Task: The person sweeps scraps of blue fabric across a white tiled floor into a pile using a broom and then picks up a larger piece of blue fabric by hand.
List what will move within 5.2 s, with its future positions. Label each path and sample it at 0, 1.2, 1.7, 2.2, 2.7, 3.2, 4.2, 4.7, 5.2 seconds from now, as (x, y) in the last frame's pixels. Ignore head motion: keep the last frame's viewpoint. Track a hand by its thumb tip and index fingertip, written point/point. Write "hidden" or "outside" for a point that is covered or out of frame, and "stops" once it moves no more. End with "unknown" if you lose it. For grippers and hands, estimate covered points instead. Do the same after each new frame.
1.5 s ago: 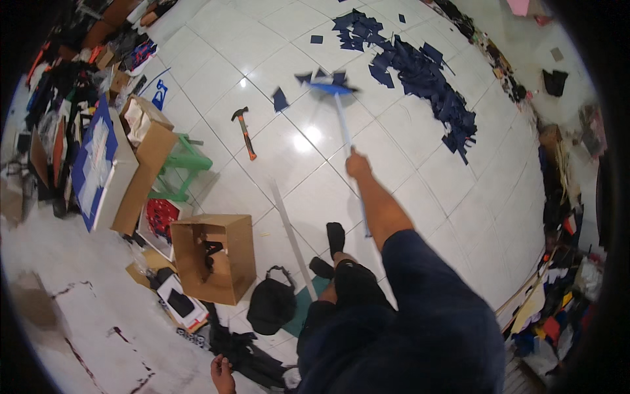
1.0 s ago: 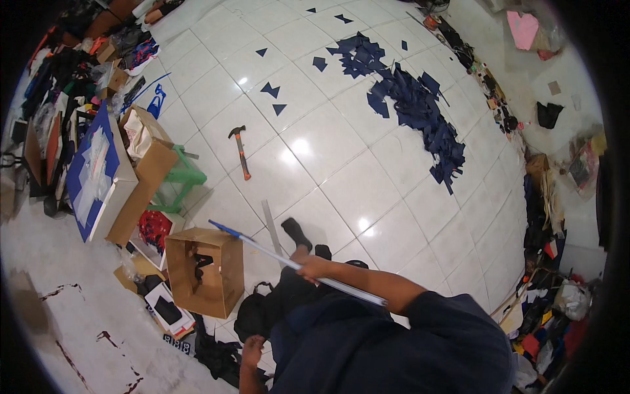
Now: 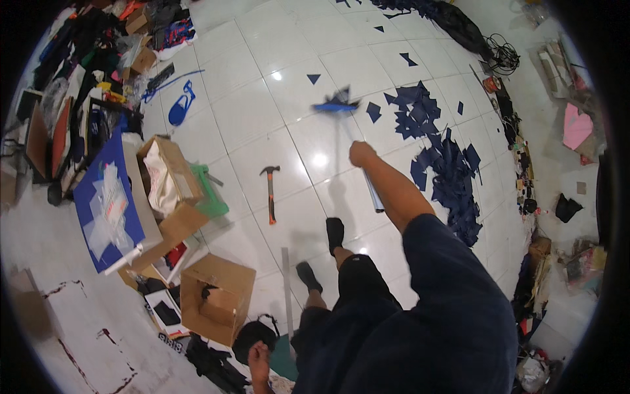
blue broom with pale handle: (348, 130) (322, 125) (327, 86) (311, 84) (262, 82) (313, 10) (372, 48) (381, 196) (425, 78)
left hand: (263, 347)/(263, 345) (323, 358)/(324, 361) (231, 316)/(236, 313) (228, 206)/(231, 209) (265, 218)/(269, 223) (246, 224)/(252, 229) (223, 213)/(225, 219) (210, 195)/(208, 196) (253, 246)/(253, 248)
right hand: (358, 158)/(361, 156) (348, 146)/(349, 143) (334, 103)/(335, 102) (328, 89)/(323, 88) (284, 75)/(285, 76) (315, 18)/(318, 21) (379, 77)/(384, 70) (378, 239)/(381, 227) (423, 107)/(425, 103)

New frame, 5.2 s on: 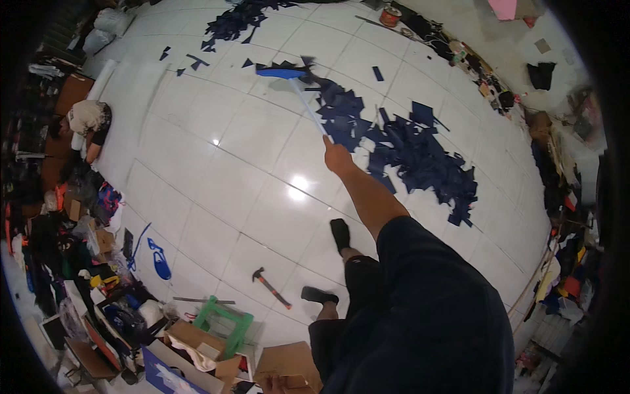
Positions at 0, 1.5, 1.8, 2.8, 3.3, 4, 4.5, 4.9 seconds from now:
blue broom with pale handle: (311, 113) (508, 249) (509, 224) (440, 120) (516, 184) (485, 135) (496, 109) (524, 141)
pile of navy fabric scraps: (406, 148) (412, 157) (397, 153) (331, 69) (313, 63) stops
left hand: (272, 378)/(274, 375) (444, 351)/(438, 349) (456, 352)/(450, 351) (516, 301)/(512, 303) (502, 310)/(497, 312) (534, 277)/(530, 280) (543, 227)/(538, 230) (545, 228)/(540, 232)
right hand: (331, 150)/(330, 140) (517, 273)/(517, 266) (524, 241)/(523, 234) (454, 138)/(451, 137) (535, 207)/(532, 200) (506, 151)/(501, 145) (523, 128)/(518, 122) (546, 161)/(542, 154)

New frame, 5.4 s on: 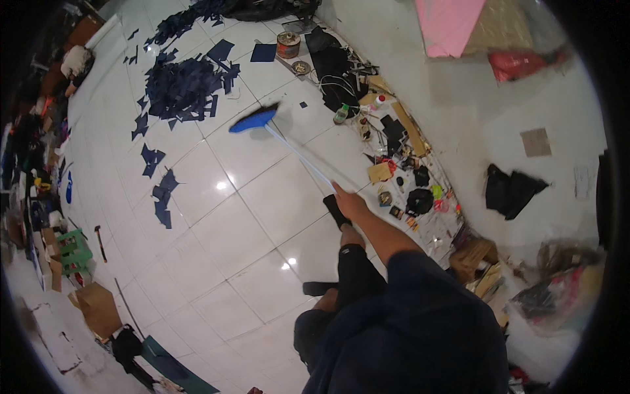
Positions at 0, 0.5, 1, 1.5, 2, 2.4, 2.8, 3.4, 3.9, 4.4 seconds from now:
blue broom with pale handle: (303, 160) (326, 143) (311, 124) (208, 68) (235, 45) (262, 57) (230, 26) (196, 53) (208, 85) (131, 231)
pile of navy fabric scraps: (185, 89) (185, 89) (185, 89) (170, 76) (163, 49) (163, 49) (163, 49) (163, 67) (169, 77) (169, 77)
left hand: (257, 391)/(257, 388) (279, 333)/(279, 331) (263, 321)/(267, 322) (225, 278)/(232, 285) (207, 197)/(216, 206) (191, 170)/(198, 182) (178, 187)/(186, 199) (211, 243)/(221, 250) (268, 331)/(277, 328) (178, 357)/(183, 356)
right hand: (342, 198)/(340, 184) (360, 178)/(357, 166) (353, 149)/(346, 139) (227, 77)/(228, 74) (265, 51)/(264, 48) (287, 66)/(289, 63) (249, 36)/(250, 32) (215, 59)/(218, 56) (232, 92)/(232, 83) (144, 224)/(145, 218)

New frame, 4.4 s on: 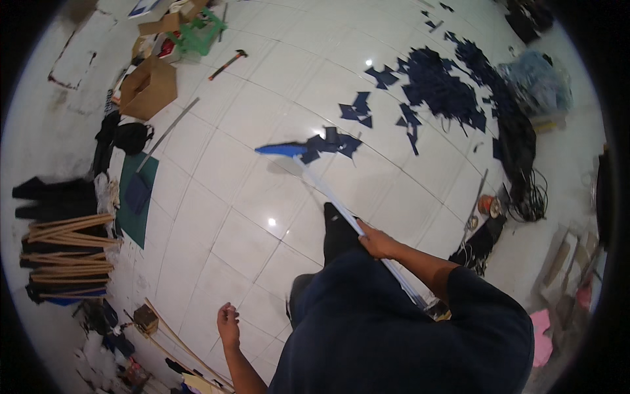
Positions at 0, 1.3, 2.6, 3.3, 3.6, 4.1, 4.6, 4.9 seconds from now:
blue broom with pale handle: (335, 202) (281, 246) (368, 120) (333, 108) (420, 92) (358, 180) (435, 86) (472, 78)
pile of navy fabric scraps: (440, 87) (440, 87) (440, 87) (440, 87) (440, 87) (440, 87) (449, 73) (477, 63)
left hand: (234, 308)/(233, 304) (163, 282)/(166, 283) (195, 250)/(199, 250) (244, 221)/(244, 225) (243, 239)/(245, 244) (200, 121)/(201, 124) (226, 73)/(225, 79) (270, 95)/(265, 105)
right hand: (363, 239)/(361, 223) (276, 291)/(289, 283) (371, 141)/(374, 143) (341, 118)/(338, 116) (415, 101)/(420, 100) (336, 218)/(349, 215) (425, 96)/(429, 100) (463, 86)/(465, 89)

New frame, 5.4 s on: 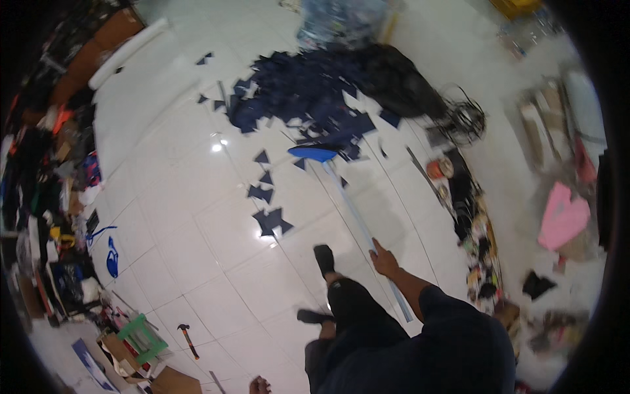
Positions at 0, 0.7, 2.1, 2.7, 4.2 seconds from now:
blue broom with pale handle: (355, 212) (362, 155) (405, 143) (378, 307) (327, 115)
pile of navy fabric scraps: (300, 94) (335, 86) (325, 109) (325, 109) (291, 62)
left hand: (262, 385)/(262, 380) outside (432, 346)/(426, 347) (447, 319)/(446, 319) (354, 362)/(355, 358)
right hand: (372, 254)/(376, 241) (360, 188)/(361, 180) (431, 169)/(422, 159) (389, 297)/(385, 294) (349, 132)/(349, 127)

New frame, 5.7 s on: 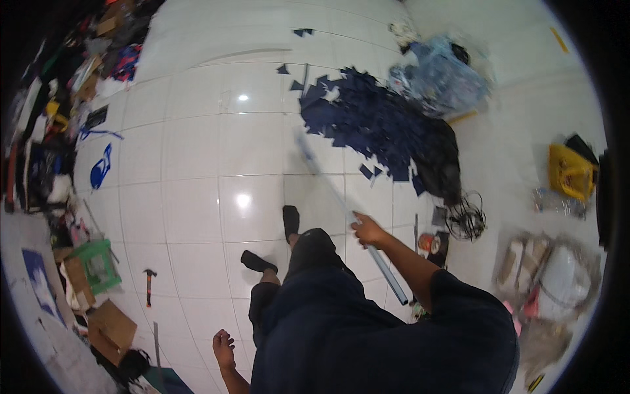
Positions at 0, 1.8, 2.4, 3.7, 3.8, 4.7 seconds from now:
blue broom with pale handle: (344, 202) (262, 132) (315, 98) (383, 45) (363, 29) (336, 53)
left hand: (225, 334)/(225, 331) (183, 310)/(180, 304) (88, 163)/(91, 167) (165, 68)/(165, 73) (172, 65)/(173, 67) outside
right hand: (352, 226)/(352, 214) (274, 146)/(277, 140) (301, 112)/(306, 114) (377, 46)/(379, 51) (355, 28)/(357, 33) (312, 52)/(322, 61)

